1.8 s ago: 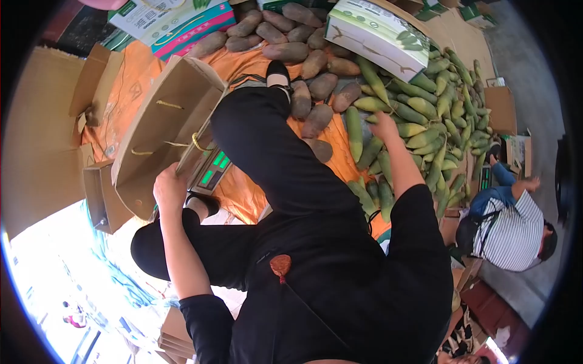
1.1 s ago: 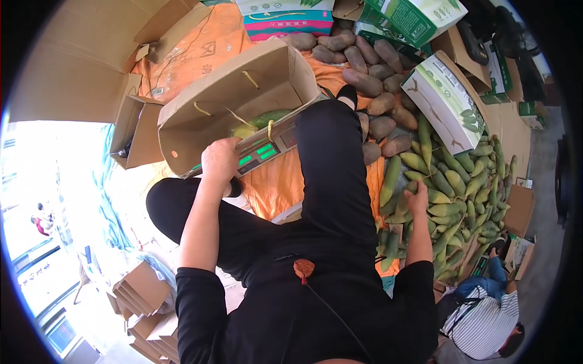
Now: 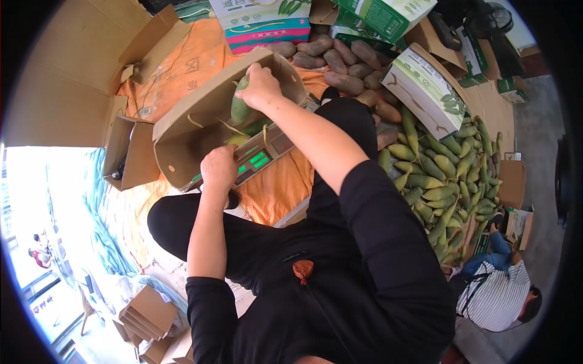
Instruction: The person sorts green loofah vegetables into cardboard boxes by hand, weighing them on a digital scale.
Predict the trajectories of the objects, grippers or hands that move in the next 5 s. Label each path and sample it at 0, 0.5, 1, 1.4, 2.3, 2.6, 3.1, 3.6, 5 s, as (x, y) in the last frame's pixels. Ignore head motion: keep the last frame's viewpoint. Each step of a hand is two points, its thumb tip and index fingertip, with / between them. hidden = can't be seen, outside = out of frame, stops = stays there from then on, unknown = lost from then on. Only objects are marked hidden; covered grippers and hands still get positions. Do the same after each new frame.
cardboard gift box with yellow rope handles: (226, 120) (233, 118) (237, 114) (237, 112) (229, 114) (228, 116) (223, 116) (219, 122) (241, 112)
green loofah: (240, 100) (257, 108) stops
green loofah: (384, 161) (384, 161) (384, 161) (387, 163) (381, 144) (347, 70) (219, 132) stops
right hand: (238, 95)/(251, 75) (317, 60)/(312, 49) (389, 176)/(391, 174) (373, 178)/(388, 174) (379, 163)/(384, 149) (373, 103)/(371, 67) (239, 123)/(233, 116) (231, 101)/(219, 83) (380, 184)/(386, 191)

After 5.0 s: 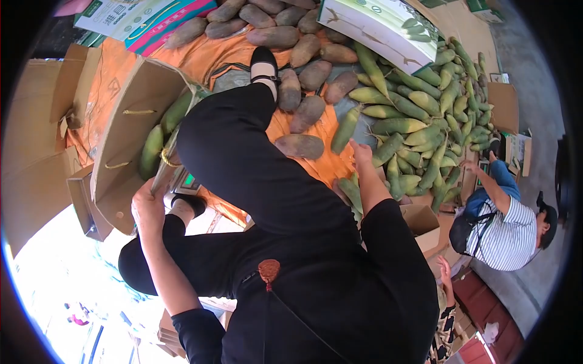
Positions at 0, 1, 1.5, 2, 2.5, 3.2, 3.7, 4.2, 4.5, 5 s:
cardboard gift box with yellow rope handles: (146, 141) (135, 150) (129, 157) (138, 150) (142, 145) (136, 146) (132, 152) (128, 164) (132, 158) (133, 162)
green loofah: (345, 129) (262, 25) (141, 136) (174, 119) stops
green loofah: hidden hidden hidden hidden (330, 124) (328, 111) (311, 54) (108, 147) (145, 182) (146, 161)
left hand: (160, 187)/(161, 178) (157, 194)/(160, 181) (157, 195)/(160, 181) (159, 190)/(158, 181) (160, 188)/(157, 178) (156, 192)/(160, 181) (158, 199)/(159, 196) (158, 197)/(159, 193) (163, 195)/(161, 191) (159, 199)/(148, 186)
right hand: (350, 141)/(359, 145) (260, 76)/(258, 29) (153, 135)/(126, 125) (230, 55)/(226, 38) (322, 151)/(321, 140) (324, 123)/(333, 104) (315, 60)/(333, 32) (104, 179)/(80, 165) (137, 194)/(118, 183) (214, 61)/(204, 40)

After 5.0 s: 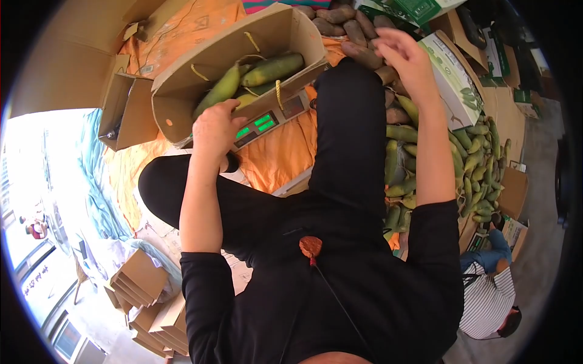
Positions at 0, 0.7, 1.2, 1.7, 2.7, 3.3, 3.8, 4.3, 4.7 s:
green loofah: (392, 162) (392, 162) (391, 156) (389, 157) (400, 56) (246, 76) (271, 88) stops
left hand: (244, 119)/(236, 104) (243, 117)/(235, 102) (240, 120)/(233, 104) (242, 117)/(233, 101) (236, 119)/(233, 105) (233, 121)/(232, 109) (235, 113)/(229, 101) (231, 106)/(225, 95) (207, 95)/(205, 83)
right hand: (382, 46)/(379, 31) (362, 168)/(363, 167) (378, 174)/(382, 170) (381, 165)/(394, 164) (398, 91)/(403, 67) (284, 73)/(268, 58) (318, 29)/(314, 9) (350, 31)/(347, 16) (324, 10)/(322, 1)

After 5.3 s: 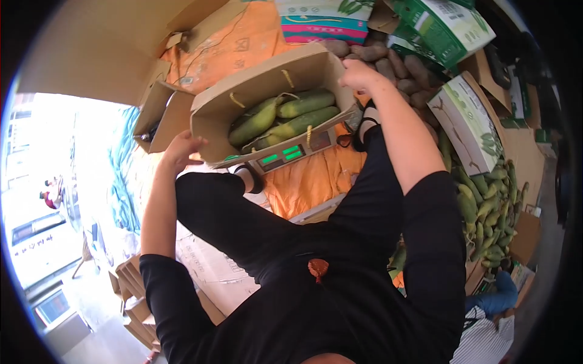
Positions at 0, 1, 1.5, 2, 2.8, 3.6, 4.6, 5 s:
cardboard gift box with yellow rope handles: (271, 106) (224, 99) (163, 189) (223, 275) (221, 273) hidden hidden hidden
white and green printed cardboard box: (466, 123) (466, 123) (466, 123) (466, 123) (466, 123) (467, 120) (454, 134) (447, 134)
left hand: (202, 138)/(205, 135) (156, 136)/(158, 138) (136, 233)/(138, 231) (191, 291)/(194, 291) (141, 245)/(138, 238) (297, 139)/(309, 130) (302, 142)/(309, 130) (291, 146)/(298, 134)
right hand: (339, 83)/(337, 72) (295, 54)/(294, 47) (185, 160)/(190, 145) (215, 248)/(219, 244) (461, 120)/(467, 118) (467, 166)/(477, 165) (482, 165)/(496, 166) (464, 162)/(460, 163)

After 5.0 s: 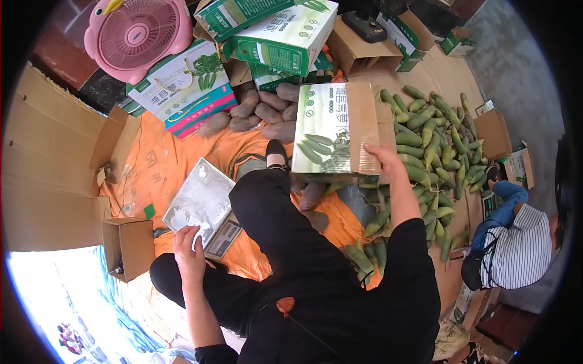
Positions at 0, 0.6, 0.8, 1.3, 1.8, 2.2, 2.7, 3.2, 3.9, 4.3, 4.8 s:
white and green printed cardboard box: (342, 130) (388, 119) (385, 78) (145, 178) (173, 206) (176, 202) (169, 203) (172, 206) (176, 208) (177, 205) (174, 210)
green loofah: (346, 182) (346, 182) (346, 182) (346, 182) (346, 182) (346, 182) (346, 182) (356, 174) (341, 195) (338, 166) (162, 153)
left hand: (198, 240)/(197, 229) (190, 252)/(188, 242) (186, 254)/(183, 246) (175, 277)/(170, 270) (190, 259)/(174, 239) (191, 251)/(183, 235) (189, 248)/(186, 245) stops
right hand: (366, 144)/(367, 145) (394, 161)/(394, 152) (389, 168)/(391, 152) (184, 210)/(184, 201) (210, 211)/(211, 210) (285, 151)/(281, 142) (316, 225)/(314, 223) (333, 184)/(331, 181) (346, 195)/(346, 188) (333, 172)/(341, 159) (170, 187)/(160, 151)

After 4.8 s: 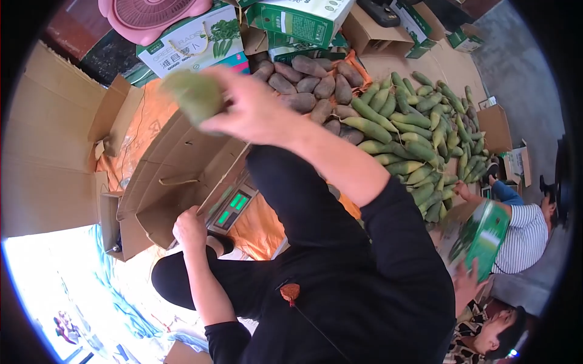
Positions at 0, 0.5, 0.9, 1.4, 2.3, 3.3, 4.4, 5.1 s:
white and green printed cardboard box: (182, 177) (183, 169) (185, 173) (187, 167) (192, 170) (188, 174) (184, 171) (187, 167)
green loofah: (193, 95) (205, 185) (223, 160) stops
green loofah: (369, 129) (369, 129) (369, 129) (369, 129) (372, 124) (350, 111) (200, 163) (217, 156)
right hand: (204, 128)/(197, 86) (213, 170)/(210, 167) (198, 142)/(188, 125) (326, 153)/(326, 149) (359, 127)/(357, 113) (352, 112)/(359, 95) (189, 172)/(185, 164) (330, 141)/(330, 132)

